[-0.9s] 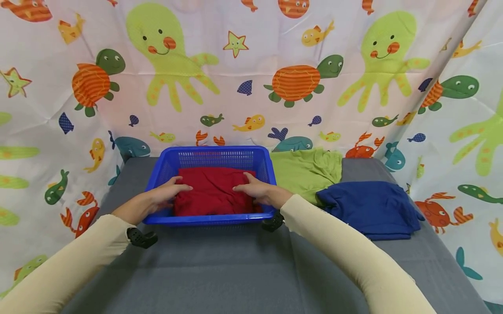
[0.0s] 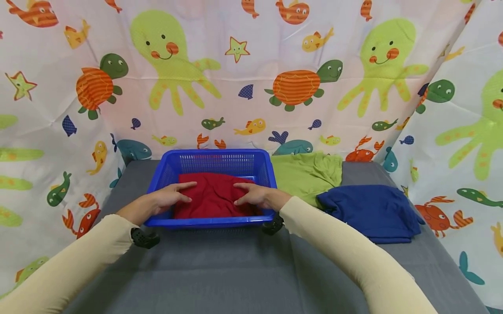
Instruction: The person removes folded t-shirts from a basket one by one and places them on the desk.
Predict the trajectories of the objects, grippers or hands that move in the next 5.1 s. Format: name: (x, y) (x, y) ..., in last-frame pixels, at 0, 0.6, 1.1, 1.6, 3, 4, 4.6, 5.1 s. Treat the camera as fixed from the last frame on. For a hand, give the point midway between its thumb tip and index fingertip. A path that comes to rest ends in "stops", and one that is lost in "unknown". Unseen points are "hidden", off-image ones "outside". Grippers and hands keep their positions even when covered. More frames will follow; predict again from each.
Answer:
folded red t-shirt: (215, 195) (214, 197) (216, 191) (223, 183) (249, 184) (276, 188) (295, 191) (311, 200)
left hand: (197, 191) (199, 195) (199, 183) (200, 175) (219, 176) (243, 185) (263, 189) (280, 195)
right hand: (236, 194) (238, 192) (240, 181) (248, 170) (277, 170) (303, 172) (321, 177) (339, 184)

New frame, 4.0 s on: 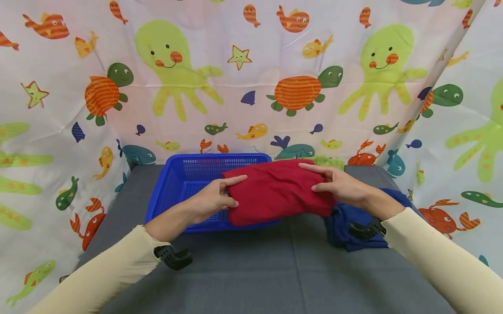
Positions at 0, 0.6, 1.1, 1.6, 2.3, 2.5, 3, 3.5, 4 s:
folded red t-shirt: (277, 191) (297, 194) (313, 202) (333, 210) (342, 230) (339, 233) (327, 243) (324, 253) hidden
left hand: (245, 188) (264, 192) (282, 198) (299, 207) (308, 228) (303, 232) (292, 242) (288, 252) unknown
right hand: (304, 176) (322, 180) (341, 187) (360, 195) (365, 213) (360, 218) (350, 228) (349, 238) unknown

